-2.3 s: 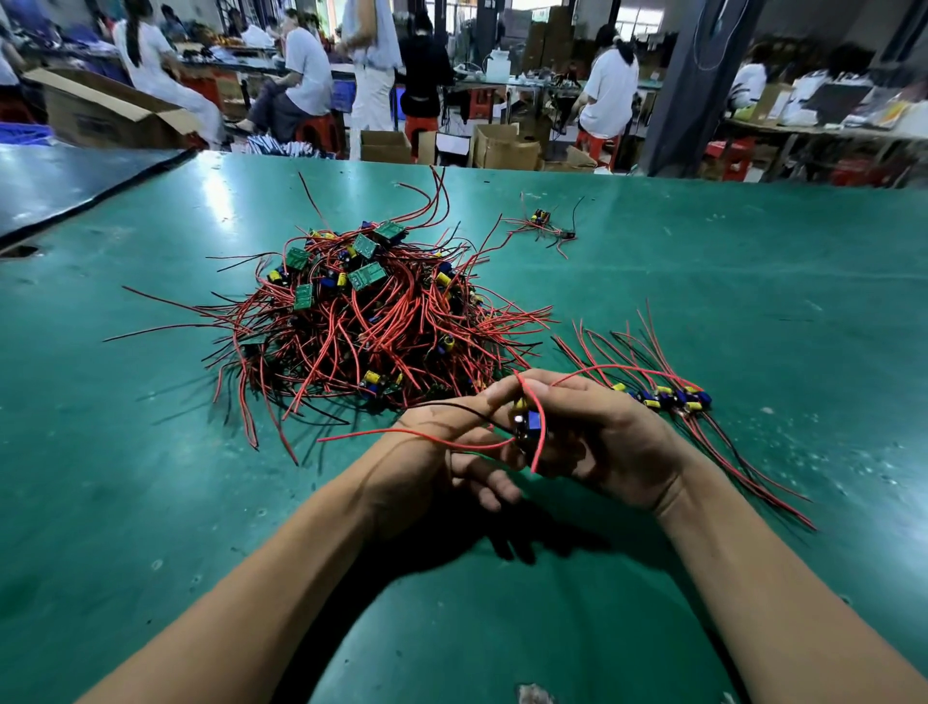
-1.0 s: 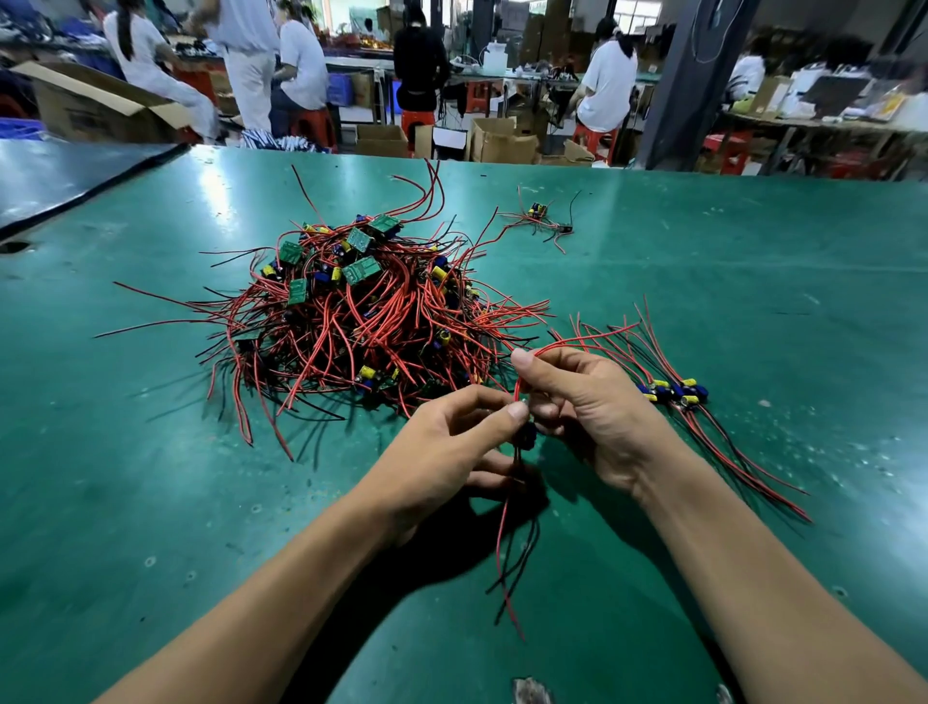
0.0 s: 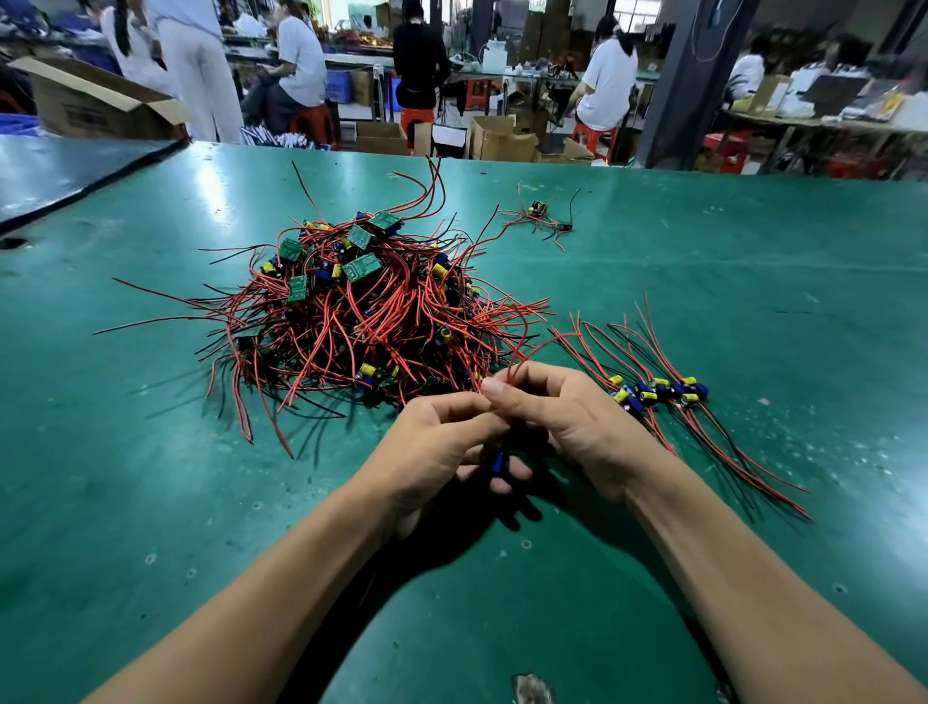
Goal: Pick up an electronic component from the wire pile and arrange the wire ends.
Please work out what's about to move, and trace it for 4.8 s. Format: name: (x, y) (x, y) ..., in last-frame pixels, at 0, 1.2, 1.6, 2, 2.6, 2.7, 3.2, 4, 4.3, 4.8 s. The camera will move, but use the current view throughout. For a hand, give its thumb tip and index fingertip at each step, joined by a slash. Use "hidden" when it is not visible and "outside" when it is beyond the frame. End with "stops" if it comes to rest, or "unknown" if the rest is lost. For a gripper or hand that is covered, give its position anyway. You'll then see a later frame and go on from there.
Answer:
small circuit board with red and black wires: (496, 457) (478, 456) (477, 458) (482, 462) (470, 453) (466, 454) (464, 447) (475, 458) (475, 460) (485, 379)
left hand: (521, 421)/(526, 430) (501, 405)/(509, 426) (510, 410)/(516, 431) (516, 416)/(520, 439) (500, 406)/(505, 427) (499, 406)/(503, 428) (505, 403)/(504, 428) (518, 415)/(515, 441) (517, 407)/(522, 433) (451, 329)/(468, 342)
right hand: (484, 388)/(486, 402) (490, 366)/(466, 399) (525, 340)/(507, 371) (568, 326)/(551, 353) (494, 384)/(480, 388) (488, 395)/(472, 395) (522, 342)/(530, 355) (576, 320)/(591, 355) (594, 310)/(587, 344) (479, 388)/(498, 405)

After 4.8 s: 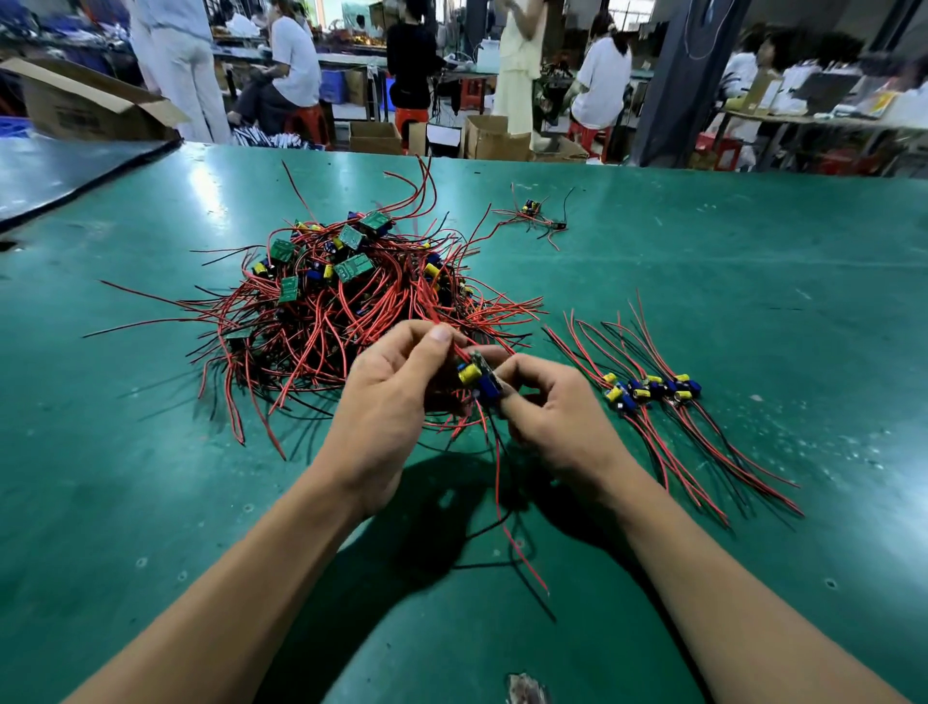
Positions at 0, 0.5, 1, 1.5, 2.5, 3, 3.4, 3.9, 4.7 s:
small circuit board with red and black wires: (478, 379) (492, 345) (483, 386) (479, 402) (476, 446) (477, 453) (486, 457) (467, 449) (462, 444)
left hand: (443, 329)/(461, 342) (447, 343)/(441, 339) (482, 367)/(504, 388) (476, 404)/(484, 386) (490, 399)/(500, 414) (501, 409)/(504, 421) (504, 416)/(514, 422) (500, 398)/(508, 422) (498, 399)/(507, 413)
right hand: (472, 388)/(491, 405) (524, 335)/(530, 365) (492, 363)/(506, 384) (495, 359)/(471, 381) (469, 377)/(452, 401) (507, 343)/(487, 381) (524, 329)/(509, 383) (496, 349)/(478, 389) (529, 325)/(492, 364)

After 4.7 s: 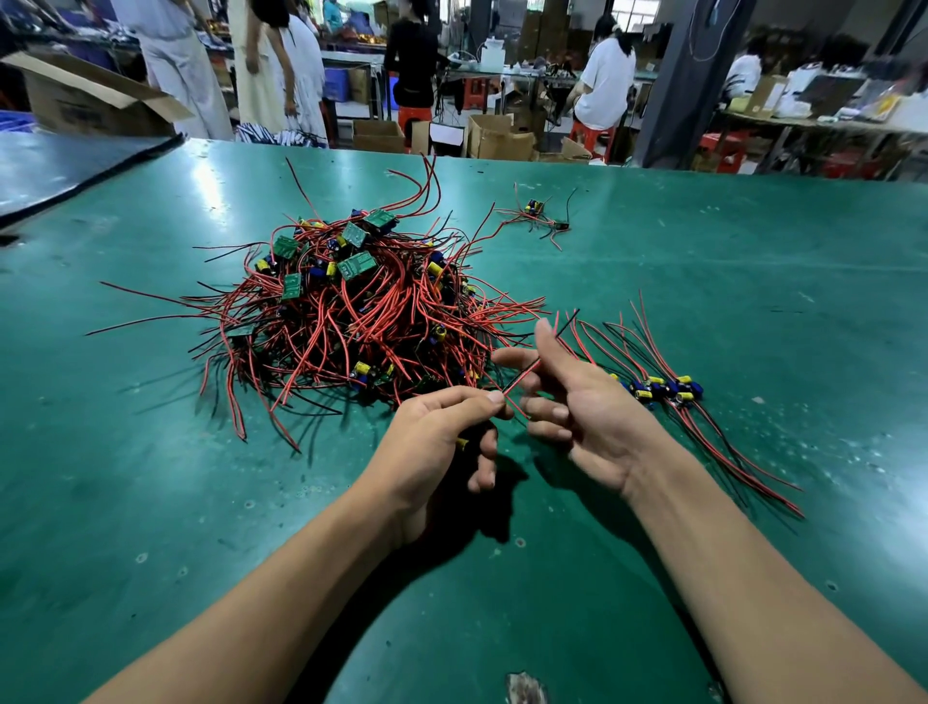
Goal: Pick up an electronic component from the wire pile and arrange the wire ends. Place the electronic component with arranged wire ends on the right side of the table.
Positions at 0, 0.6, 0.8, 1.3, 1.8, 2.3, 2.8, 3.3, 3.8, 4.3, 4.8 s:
small circuit board with red and black wires: (465, 444) (468, 448) (470, 449) (453, 442) (459, 447) (461, 447) (474, 458) (488, 440) (505, 422) (534, 411) (567, 400)
left hand: (502, 400)/(510, 414) (510, 401)/(518, 423) (516, 404)/(524, 427) (498, 400)/(509, 420) (508, 409)/(513, 429) (507, 408)/(510, 429) (511, 405)/(520, 429) (445, 338)/(514, 396) (440, 334)/(505, 365) (487, 414)/(480, 407) (467, 382)/(459, 392)
right hand: (534, 325)/(496, 364) (541, 322)/(513, 347) (565, 317)/(529, 346) (567, 319)/(539, 337) (561, 318)/(536, 355) (565, 318)/(535, 355) (570, 322)/(548, 360) (573, 298)/(551, 353) (488, 422)/(520, 395) (569, 386)/(556, 373) (523, 387)/(523, 378)

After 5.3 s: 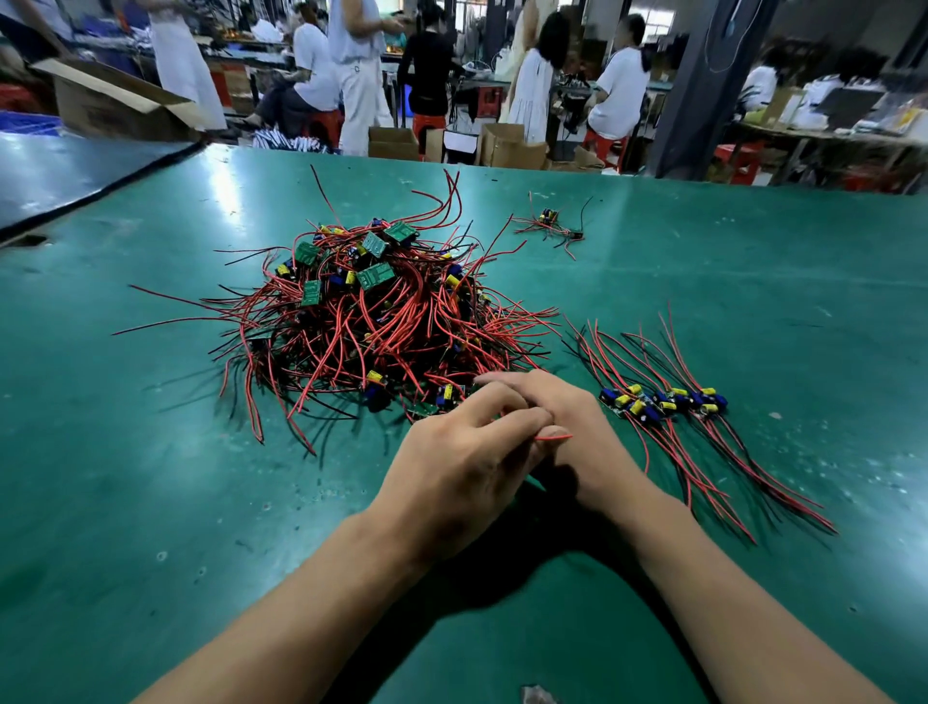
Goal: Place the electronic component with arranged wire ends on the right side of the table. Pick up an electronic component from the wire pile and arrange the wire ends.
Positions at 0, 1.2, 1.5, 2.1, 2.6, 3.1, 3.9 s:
small circuit board with red and black wires: (448, 396) (478, 388) (499, 380) (576, 350) (534, 398) (552, 397) (538, 428)
left hand: (549, 423)/(548, 413) (482, 394)/(465, 372) (503, 418)/(469, 394) (480, 394)/(472, 392) (524, 392)/(517, 405) (542, 398)/(543, 418) (543, 431)/(532, 438)
right hand: (500, 432)/(471, 405) (478, 400)/(470, 372) (510, 369)/(497, 359) (578, 323)/(539, 335) (524, 376)/(507, 379) (532, 372)/(529, 359) (549, 345)/(544, 366)

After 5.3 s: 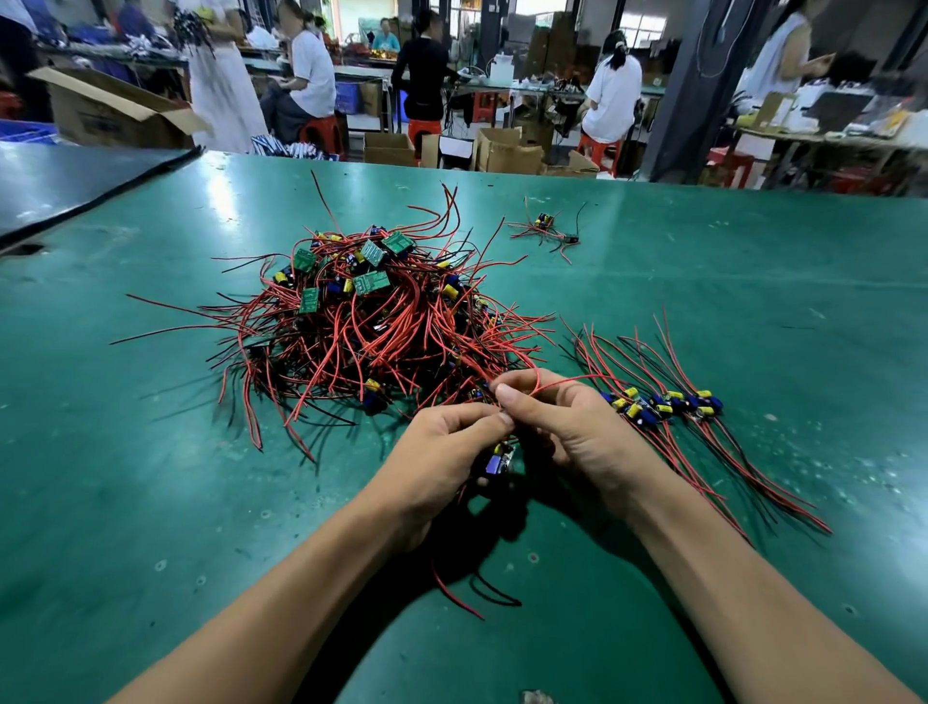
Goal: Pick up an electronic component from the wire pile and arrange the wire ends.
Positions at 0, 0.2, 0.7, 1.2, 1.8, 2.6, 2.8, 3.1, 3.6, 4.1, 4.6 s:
small circuit board with red and black wires: (499, 457) (502, 458) (518, 484) (481, 480) (492, 494) (487, 478) (480, 477) (474, 484) (486, 475) (497, 472) (494, 470)
left hand: (511, 416)/(528, 432) (518, 413)/(532, 432) (532, 439)/(550, 440) (500, 406)/(509, 430) (523, 429)/(535, 448) (515, 417)/(524, 436) (511, 416)/(524, 432) (510, 415)/(519, 435) (524, 424)/(535, 442) (524, 429)/(530, 437) (522, 430)/(522, 438)
right hand: (497, 396)/(495, 397) (501, 389)/(476, 394) (558, 337)/(535, 372) (485, 397)/(469, 412) (545, 347)/(549, 375) (547, 332)/(506, 381) (498, 381)/(479, 403) (500, 378)/(475, 401) (566, 335)/(536, 386) (524, 364)/(488, 403) (546, 348)/(524, 388)

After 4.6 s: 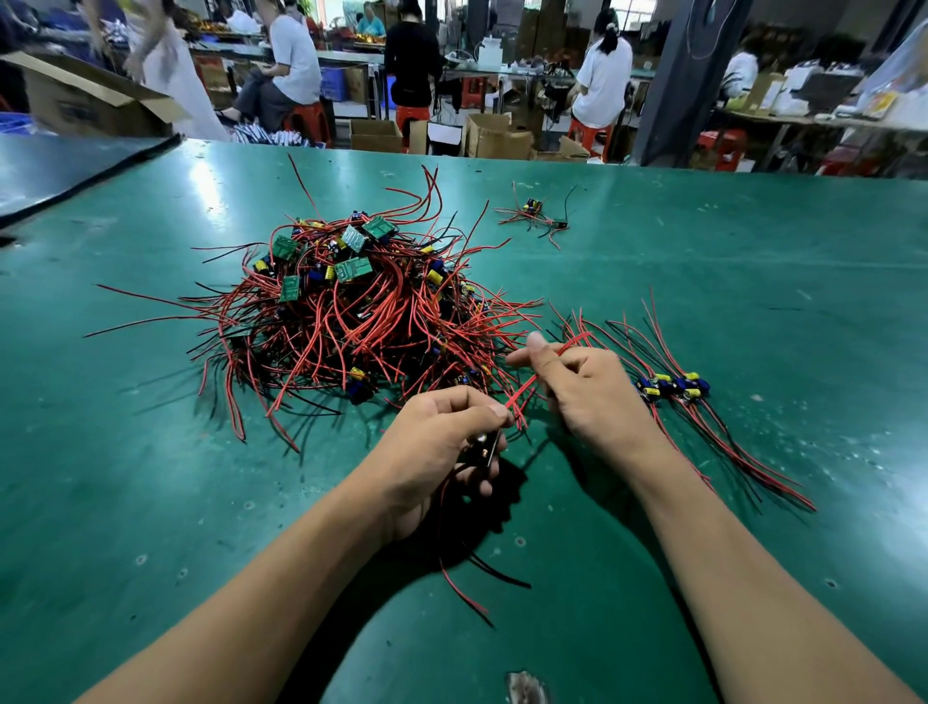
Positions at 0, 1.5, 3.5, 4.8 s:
small circuit board with red and black wires: (480, 454) (444, 361) (507, 450) (484, 458)
left hand: (507, 414)/(506, 422) (437, 322)/(438, 327) (506, 420)/(521, 419) (506, 416)/(523, 415)
right hand: (530, 331)/(509, 372) (433, 423)/(490, 412) (503, 340)/(465, 370) (483, 370)/(444, 386)

